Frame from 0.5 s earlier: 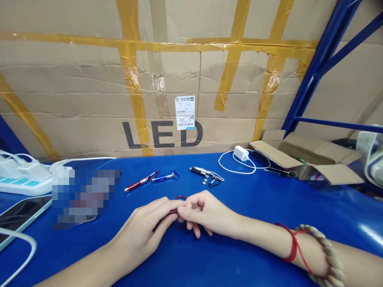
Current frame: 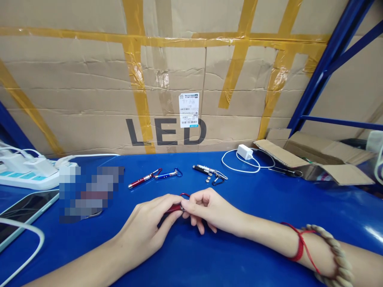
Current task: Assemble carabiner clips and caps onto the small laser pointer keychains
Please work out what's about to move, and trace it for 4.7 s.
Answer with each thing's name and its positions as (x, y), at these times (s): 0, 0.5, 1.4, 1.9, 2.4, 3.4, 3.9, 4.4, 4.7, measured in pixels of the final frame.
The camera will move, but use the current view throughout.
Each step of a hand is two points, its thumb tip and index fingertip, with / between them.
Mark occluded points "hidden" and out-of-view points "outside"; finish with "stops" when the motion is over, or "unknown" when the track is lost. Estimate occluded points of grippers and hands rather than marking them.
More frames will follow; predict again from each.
left hand: (179, 210)/(184, 211) (177, 207)/(184, 202) (176, 207)/(183, 203) (177, 208)/(184, 204) (177, 207)/(184, 203) (176, 207)/(185, 203) (177, 208)/(185, 203) (177, 207)/(185, 203) (176, 204)/(182, 201)
right hand: (178, 205)/(185, 218) (176, 210)/(184, 213) (175, 208)/(184, 209) (176, 209)/(183, 210) (176, 208)/(184, 211) (176, 208)/(185, 212) (176, 208)/(185, 212) (177, 209)/(184, 211) (175, 208)/(182, 204)

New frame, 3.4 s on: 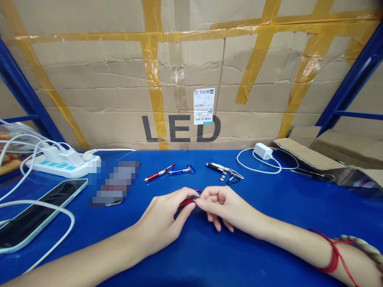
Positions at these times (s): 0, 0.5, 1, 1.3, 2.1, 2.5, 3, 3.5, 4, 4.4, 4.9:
red laser pointer body: (187, 203) (187, 202) (186, 202) (185, 201) (181, 201) (181, 202) (187, 200) (189, 204) (190, 208) (189, 205) (191, 210)
silver end cap with ring: (195, 200) (195, 200) (195, 199) (196, 197) (193, 196) (195, 196) (198, 198) (200, 202) (201, 206) (199, 202) (200, 211)
left hand: (193, 202)/(201, 200) (193, 203)/(201, 199) (193, 202)/(201, 199) (192, 200)/(198, 197) (189, 198)/(196, 195) (191, 197)/(197, 196) (194, 203)/(201, 198) (192, 205)/(195, 208) (192, 209)/(193, 216) (191, 205)/(196, 210) (191, 212)/(191, 219)
right hand: (194, 203)/(201, 208) (194, 203)/(201, 208) (194, 205)/(200, 207) (192, 203)/(197, 200) (192, 195)/(194, 195) (194, 203)/(193, 196) (196, 201)/(196, 199) (200, 204)/(200, 209) (202, 202)/(202, 216) (201, 202)/(199, 214) (208, 206)/(200, 219)

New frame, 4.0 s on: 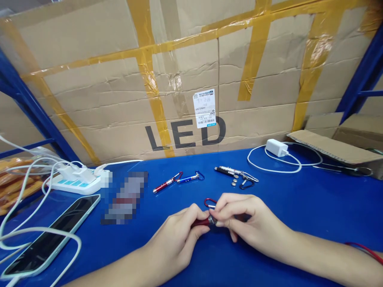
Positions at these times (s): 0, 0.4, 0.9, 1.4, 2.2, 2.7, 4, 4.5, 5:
red laser pointer body: (201, 222) (199, 219) (202, 225) (201, 222) (200, 219) (197, 215) (206, 228) (206, 229) (200, 215)
silver end cap with ring: (212, 220) (210, 215) (212, 225) (211, 218) (210, 215) (207, 210) (215, 227) (215, 226) (208, 212)
left hand: (203, 223)/(205, 231) (202, 219)/(207, 224) (203, 227)/(203, 235) (203, 223)/(204, 232) (204, 219)/(208, 223) (202, 214)/(208, 211) (208, 230)/(216, 233) (207, 231)/(224, 221) (200, 216)/(212, 208)
right hand: (212, 217)/(214, 231) (212, 216)/(211, 229) (221, 219)/(213, 234) (208, 232)/(219, 225) (208, 218)/(209, 213) (209, 209)/(206, 208) (211, 235)/(222, 227) (212, 236)/(223, 229) (216, 218)/(211, 210)

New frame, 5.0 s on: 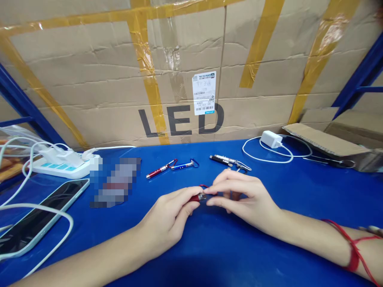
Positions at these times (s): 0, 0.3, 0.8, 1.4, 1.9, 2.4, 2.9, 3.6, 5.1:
red laser pointer body: (194, 199) (196, 207) (198, 215) (198, 216) (198, 211) (196, 204) (187, 193) (189, 194) (190, 196)
red carabiner clip: (203, 188) (203, 188) (203, 188) (203, 188) (203, 188) (203, 188) (206, 189) (208, 194) (209, 195)
silver end cap with ring: (202, 196) (205, 206) (209, 214) (209, 215) (207, 209) (204, 203) (197, 189) (198, 191) (200, 195)
left hand: (194, 200)/(206, 193) (198, 208)/(210, 205) (202, 216)/(204, 224) (202, 216)/(202, 226) (199, 211)/(207, 212) (198, 206)/(210, 203) (193, 192)/(203, 190) (194, 192)/(203, 195) (195, 197)/(206, 201)
right hand: (209, 202)/(205, 194) (214, 202)/(213, 211) (217, 209)/(220, 219) (213, 210)/(219, 222) (201, 217)/(220, 218) (200, 209)/(216, 209) (209, 193)/(207, 194) (206, 200)/(201, 198) (200, 199)/(192, 187)

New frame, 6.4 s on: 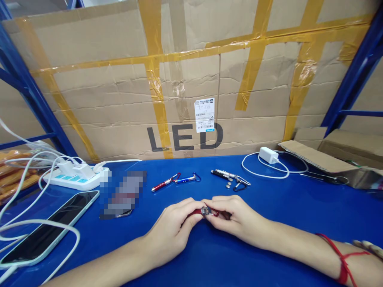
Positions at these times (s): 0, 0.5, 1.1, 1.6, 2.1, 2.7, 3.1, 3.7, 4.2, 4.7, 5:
red laser pointer body: (196, 212) (193, 207) (196, 210) (190, 234) (186, 227) (198, 222) (198, 226) (197, 221) (187, 209) (190, 202) (192, 197)
red carabiner clip: (214, 213) (205, 207) (204, 204) (203, 200) (205, 197) (214, 217) (214, 224) (216, 220) (195, 217) (206, 216) (214, 215)
silver end cap with ring: (205, 210) (201, 206) (203, 208) (200, 210) (197, 205) (207, 220) (206, 226) (206, 219) (196, 205) (207, 201) (213, 198)
left hand: (201, 212)/(211, 218) (198, 205)/(206, 215) (202, 210)/(204, 228) (207, 204)/(209, 220) (202, 201)/(204, 213) (199, 225)/(205, 234) (200, 228)/(198, 233) (201, 223)/(213, 215) (198, 206)/(204, 214) (204, 223)/(217, 224) (215, 203)/(218, 214)
right hand: (207, 215)/(211, 225) (208, 211)/(204, 220) (212, 209)/(197, 197) (212, 205)/(197, 194) (203, 211)/(197, 193) (204, 226)/(209, 221) (201, 233)/(216, 231) (201, 224)/(210, 229) (202, 219)/(195, 214) (210, 212)/(196, 187) (230, 201)/(204, 174)

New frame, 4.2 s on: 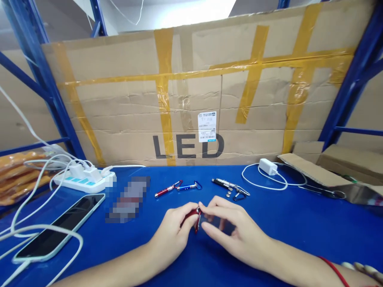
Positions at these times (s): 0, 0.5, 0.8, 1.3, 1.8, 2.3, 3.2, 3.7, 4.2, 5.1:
red laser pointer body: (190, 214) (192, 208) (194, 204) (197, 197) (192, 204) (199, 203) (198, 203) (203, 208) (201, 213) (203, 216)
red carabiner clip: (197, 222) (207, 222) (215, 221) (225, 221) (227, 218) (228, 215) (227, 221) (222, 215) (213, 206) (223, 209)
silver end cap with ring: (199, 210) (208, 207) (215, 205) (224, 201) (228, 211) (232, 222) (230, 223) (223, 212) (213, 198) (214, 212)
left hand: (200, 211)/(205, 220) (205, 228)/(217, 230) (216, 209)/(218, 220) (204, 197)/(207, 196) (204, 203)/(205, 199) (207, 205)/(205, 199) (208, 204)/(204, 199) (211, 209)/(210, 205) (211, 210)/(212, 213) (210, 214)/(217, 219)
right hand: (204, 224)/(197, 219) (211, 216)/(198, 194) (229, 206)/(207, 182) (212, 199)/(206, 180) unknown

